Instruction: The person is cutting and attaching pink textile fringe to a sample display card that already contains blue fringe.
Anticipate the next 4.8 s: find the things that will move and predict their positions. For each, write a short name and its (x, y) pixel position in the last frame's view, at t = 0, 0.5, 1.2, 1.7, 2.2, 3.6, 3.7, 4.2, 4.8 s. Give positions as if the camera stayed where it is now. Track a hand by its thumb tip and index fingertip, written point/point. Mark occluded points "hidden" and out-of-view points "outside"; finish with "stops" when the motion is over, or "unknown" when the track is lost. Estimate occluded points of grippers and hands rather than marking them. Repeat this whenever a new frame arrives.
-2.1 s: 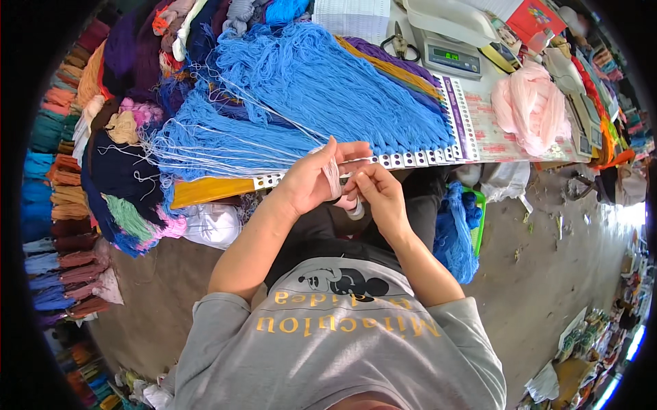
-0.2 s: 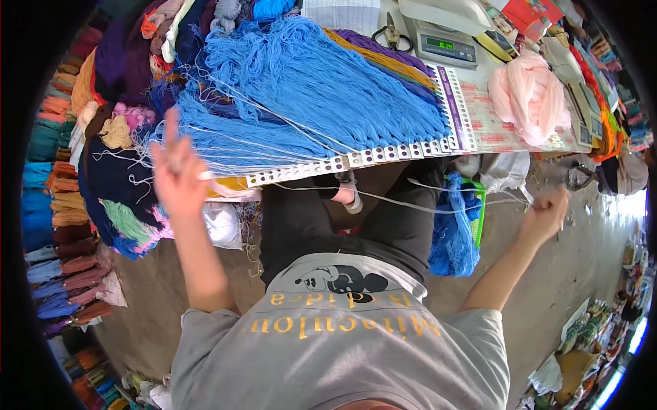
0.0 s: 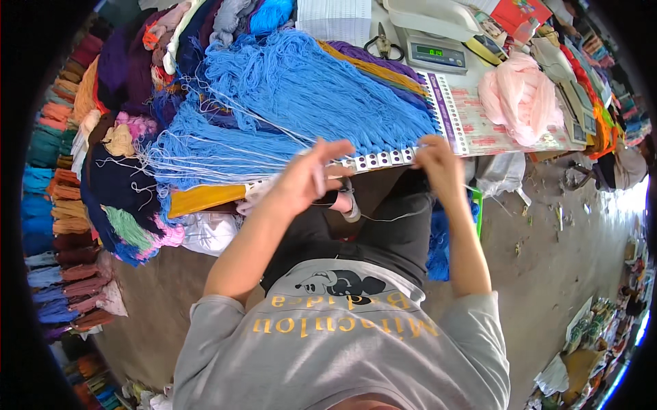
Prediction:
pale pink thread bundle: (318, 180) (314, 163) (305, 148) (290, 138) (324, 139) (326, 182) (325, 183) (321, 184) (204, 193)
white perforated sample card: (395, 158) (393, 154) (393, 157) (382, 160) (393, 159) stops
left hand: (316, 137)/(343, 147) (369, 152)/(374, 157) (351, 144)/(356, 149) (322, 141)/(333, 147) (361, 148)/(366, 128) (320, 144)/(357, 156) (322, 146)/(358, 159) (314, 145)/(350, 154) (134, 178)/(147, 157)
right hand: (426, 153)/(425, 146) (382, 149)/(384, 153) (381, 155)/(385, 157) (382, 157)/(385, 159) (386, 154)/(388, 158) (352, 174)/(346, 181) (348, 173)/(343, 180) (353, 175)/(347, 186) (565, 206)/(560, 209)

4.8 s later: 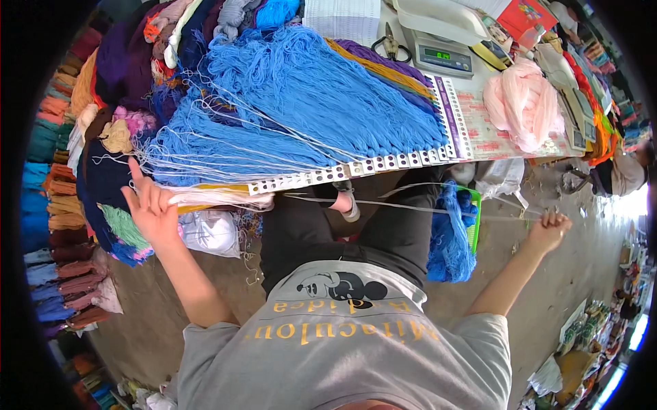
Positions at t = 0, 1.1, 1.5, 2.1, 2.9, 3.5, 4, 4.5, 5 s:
pale pink thread bundle: (205, 197) (318, 166) (323, 138) (314, 162) (223, 170) (329, 164) (232, 161) (244, 159) (319, 179)
left hand: (132, 182)/(145, 160) (386, 158)/(387, 165) (353, 135)/(355, 140) (338, 122)/(352, 118) (190, 108)/(192, 107) (359, 167)/(360, 157) (227, 91)/(234, 96) (245, 98)/(255, 99) (322, 141)/(347, 149)
right hand: (562, 209)/(556, 213) (395, 155)/(395, 157) (395, 158)/(397, 161) (396, 158)/(399, 160) (392, 155)/(394, 160) (379, 164)/(394, 160) (376, 165)/(394, 158) (376, 166)/(394, 160) (340, 180)/(340, 178)

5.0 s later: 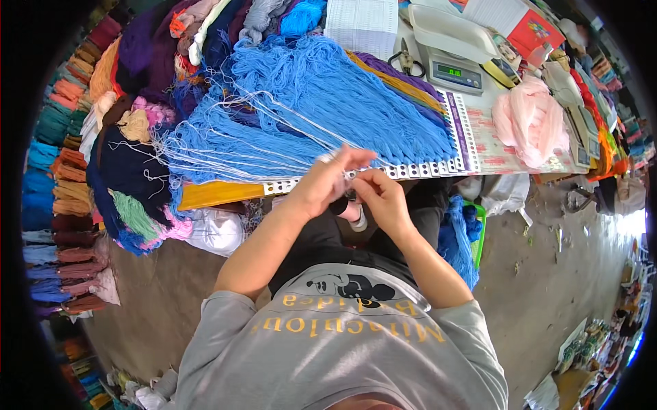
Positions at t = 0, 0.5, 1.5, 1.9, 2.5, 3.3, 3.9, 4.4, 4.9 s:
pale pink thread bundle: (337, 180) (304, 156) (329, 171) (297, 165) (343, 181) (375, 186) (357, 159) (363, 137) (304, 152)
left hand: (343, 144)/(365, 155) (302, 112)/(314, 124) (338, 125)/(351, 134) (298, 105)/(310, 112) (340, 140)/(370, 153) (392, 150)/(404, 163) (416, 165)/(414, 170) (397, 128)/(405, 128) (303, 97)/(310, 99)
right hand: (357, 184)/(357, 182) (373, 170)/(377, 169) (398, 161)/(400, 160) (399, 164)/(399, 161) (380, 177)/(375, 181) (425, 166)/(423, 167) (419, 161)/(419, 167) (420, 166)/(421, 170) (421, 161)/(417, 168)

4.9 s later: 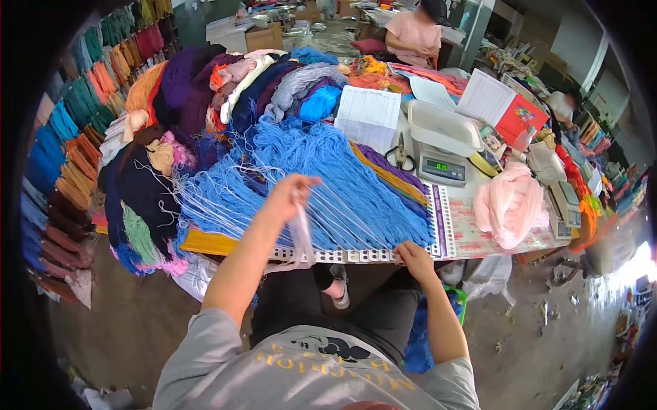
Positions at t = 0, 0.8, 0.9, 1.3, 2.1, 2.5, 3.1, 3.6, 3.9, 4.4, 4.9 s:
pale pink thread bundle: (300, 228) (350, 258) (347, 261) (342, 258) (270, 217) (376, 261) (352, 234) (352, 246) (353, 238) (357, 235) (343, 227)
white perforated sample card: (390, 255) (395, 254) (395, 254) (395, 254) (395, 254) (403, 253) (402, 254) (396, 254) stops
left hand: (306, 180)/(311, 183) (358, 226)/(381, 241) (357, 226)/(380, 242) (346, 221)/(372, 236) (295, 191)/(317, 194) (391, 236)/(397, 250) (392, 241)/(393, 245) (375, 209)/(385, 216) (373, 201)/(380, 204) (370, 200)/(376, 201) (361, 187)/(366, 194)
right hand: (400, 246)/(396, 253) (366, 256)/(362, 262) (364, 256)/(360, 261) (364, 258)/(360, 261) (487, 258)/(489, 251) (409, 249)/(409, 250) stops

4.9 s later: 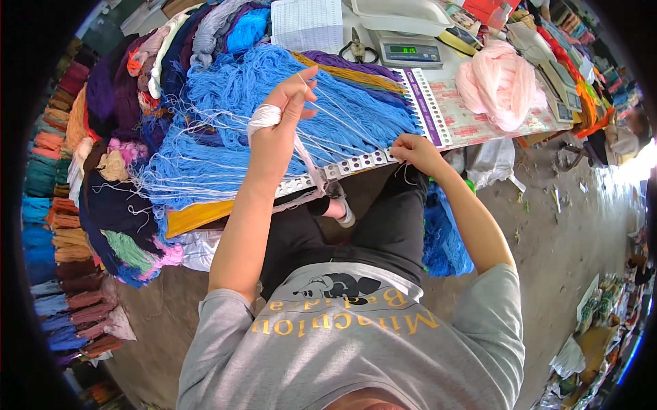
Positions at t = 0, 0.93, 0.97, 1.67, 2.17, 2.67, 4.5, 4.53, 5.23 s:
pale pink thread bundle: (298, 146) (295, 168) (295, 170) (317, 160) (316, 161) (316, 174) (287, 166) (286, 166) (278, 193)
left hand: (302, 90)/(314, 96) (304, 109)/(314, 114) (305, 112)/(314, 116) (396, 139)/(397, 138) (393, 137)/(395, 141) (380, 168)/(379, 173) (299, 173)/(314, 169) (298, 175)/(313, 171) (278, 163)/(299, 160)
right hand: (394, 151)/(396, 153) (467, 103)/(458, 96) (467, 102)/(458, 96) (409, 120)/(394, 113) (406, 118)/(391, 111) (437, 102)/(428, 95) (468, 108)/(458, 101) stops

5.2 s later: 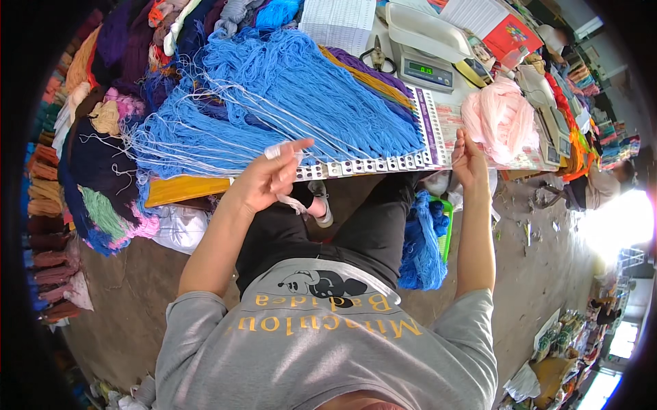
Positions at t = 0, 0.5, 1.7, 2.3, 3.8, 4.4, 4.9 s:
pale pink thread bundle: (282, 179) (280, 175) (326, 157) (222, 162) (106, 191) (285, 198) (209, 203)
left hand: (291, 149)/(309, 151) (275, 170)/(283, 172) (381, 163)/(386, 152) (196, 88)/(205, 96) (82, 123)/(113, 117) (282, 154)/(326, 163) (138, 176)/(157, 172)
right hand: (469, 135)/(462, 129) (461, 141)/(456, 134) (395, 154)/(382, 150) (398, 155)/(396, 154) (409, 150)/(405, 150) (300, 187)/(297, 190) (521, 176)/(518, 183)

